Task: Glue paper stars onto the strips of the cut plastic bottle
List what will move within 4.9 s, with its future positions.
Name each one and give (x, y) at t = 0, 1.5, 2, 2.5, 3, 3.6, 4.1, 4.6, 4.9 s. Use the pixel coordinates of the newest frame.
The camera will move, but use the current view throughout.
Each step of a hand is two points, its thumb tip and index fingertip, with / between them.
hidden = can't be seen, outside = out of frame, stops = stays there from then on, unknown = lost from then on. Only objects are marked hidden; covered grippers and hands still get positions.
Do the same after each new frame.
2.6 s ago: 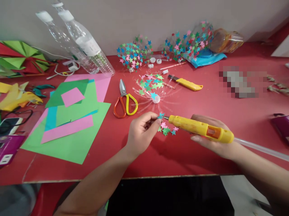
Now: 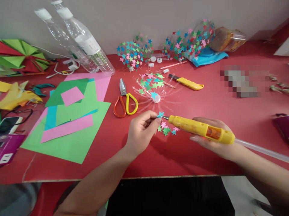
yellow hot glue gun: (200, 129) (191, 111) (193, 114) stops
blue paper star: (161, 115) (157, 112) (163, 121) (172, 87) (166, 92) (160, 103) stops
left hand: (160, 119)/(159, 125) (155, 115)/(156, 121) (161, 122)/(159, 129) (161, 113)/(163, 103) (170, 113)/(161, 97) (160, 111)/(161, 102) (161, 112)/(161, 102) (161, 112)/(161, 102) (161, 108)/(162, 102)
right hand: (187, 136)/(192, 137) (205, 117)/(198, 109) (170, 121)/(166, 119) (174, 88)/(174, 91) (171, 92)/(170, 94) (167, 104)/(166, 106) (167, 104)/(166, 104) (166, 102)/(166, 102) (166, 100)/(165, 100)

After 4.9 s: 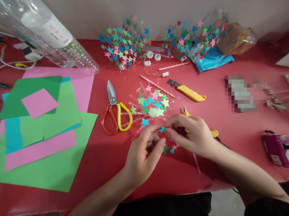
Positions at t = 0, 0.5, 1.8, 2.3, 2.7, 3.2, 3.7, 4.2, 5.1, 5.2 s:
blue paper star: (162, 129) (161, 130) hidden hidden (163, 130) (162, 128) (162, 130) (154, 126) (146, 123) (146, 127)
left hand: (163, 139)/(163, 129) (161, 132)/(162, 133) (160, 126)/(159, 132) (161, 126)/(160, 132) (160, 126)/(159, 132) (160, 128)/(161, 131) (159, 132)/(162, 130) (152, 138)/(152, 125) (139, 127)/(135, 115) (141, 125)/(134, 110)
right hand: (169, 130)/(168, 129) (167, 130)/(168, 130) (167, 128)/(164, 127) (167, 127)/(163, 126) (166, 128)/(163, 126) (165, 127)/(164, 127) (165, 130)/(167, 132) (177, 127)/(170, 122) (166, 133)/(160, 131) (165, 133)/(160, 131)

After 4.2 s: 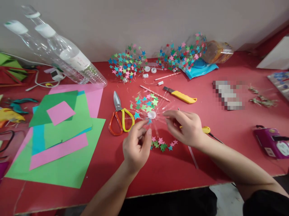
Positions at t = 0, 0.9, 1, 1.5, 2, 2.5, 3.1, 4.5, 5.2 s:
blue paper star: (150, 121) (146, 119) (146, 121) (145, 119) (145, 117) (141, 109) (142, 109) (143, 112) (143, 112)
left hand: (149, 132)/(149, 121) (139, 123)/(136, 113) (140, 122)/(135, 110) (133, 125)/(131, 124) (134, 129)/(136, 128) (123, 126)/(126, 124) (122, 127)/(126, 126) (128, 130)/(130, 127) (151, 144)/(152, 145)
right hand: (168, 121)/(162, 118) (160, 127)/(155, 126) (160, 127)/(155, 126) (169, 120)/(168, 122) (167, 132)/(164, 131) (144, 126)/(142, 121) (146, 125)/(141, 118) (171, 122)/(168, 119) (177, 144)/(175, 143)

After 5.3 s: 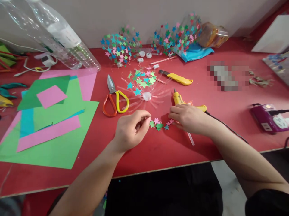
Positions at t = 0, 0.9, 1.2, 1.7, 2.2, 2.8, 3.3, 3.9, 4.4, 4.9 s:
yellow hot glue gun: (182, 103) (182, 103) (182, 103) (182, 103) (182, 103) (182, 103) (183, 101) (176, 119) stops
pink paper star: (171, 121) (161, 121) (161, 121) (162, 122) (161, 122) (155, 118) (145, 111) (140, 107) (143, 107) (143, 107)
left hand: (149, 119)/(150, 118) (160, 121)/(161, 126) (158, 121)/(159, 126) (159, 119)/(160, 127) (161, 122)/(162, 128) (155, 119)/(154, 124) (143, 112)/(144, 116) (138, 109)/(139, 111) (140, 111)/(141, 112) (140, 111)/(140, 113)
right hand: (173, 120)/(173, 122) (167, 127)/(163, 125) (167, 122)/(164, 119) (168, 122)/(165, 123) (167, 121)/(165, 122) (181, 109)/(178, 110) (191, 106)/(187, 102) (169, 132)/(170, 127) (169, 130)/(174, 130) (168, 130)/(175, 130)

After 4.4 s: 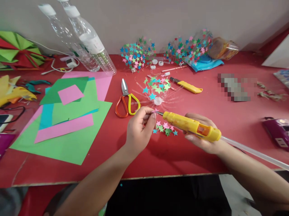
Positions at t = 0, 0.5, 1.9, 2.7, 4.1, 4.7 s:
yellow hot glue gun: (191, 125) (191, 125) (191, 125) (187, 129) (191, 110) (191, 110)
pink paper star: (155, 111) (155, 111) (155, 111) (155, 111) (163, 120) (170, 105)
left hand: (154, 115)/(155, 116) (154, 115)/(155, 116) (154, 114)/(154, 117) (153, 116)/(155, 116) (162, 121)/(162, 125) (156, 113)/(160, 111)
right hand: (183, 136)/(186, 136) (183, 135)/(188, 136) (182, 134)/(190, 136) (178, 136)/(186, 135) (169, 121)/(164, 119) (173, 106)/(172, 109)

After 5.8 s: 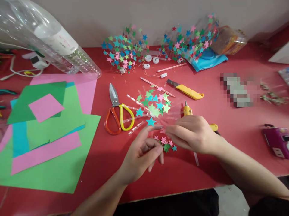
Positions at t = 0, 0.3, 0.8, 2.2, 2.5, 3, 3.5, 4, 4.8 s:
blue paper star: (151, 122) (152, 122) (152, 123) (146, 119) stops
left hand: (161, 145)/(161, 129) (161, 145)/(162, 130) (161, 142)/(163, 130) (158, 130)/(158, 133) (157, 129)/(156, 132) (157, 128)/(155, 134) (157, 128)/(156, 131) (158, 129)/(157, 132) (160, 132)/(160, 133)
right hand: (170, 132)/(170, 136) (169, 131)/(169, 134) (167, 130)/(168, 131) (164, 132)/(166, 133) (165, 133)/(166, 133) (166, 133)/(165, 134) (166, 134)/(165, 134) (165, 133)/(165, 133) (165, 131)/(165, 131)

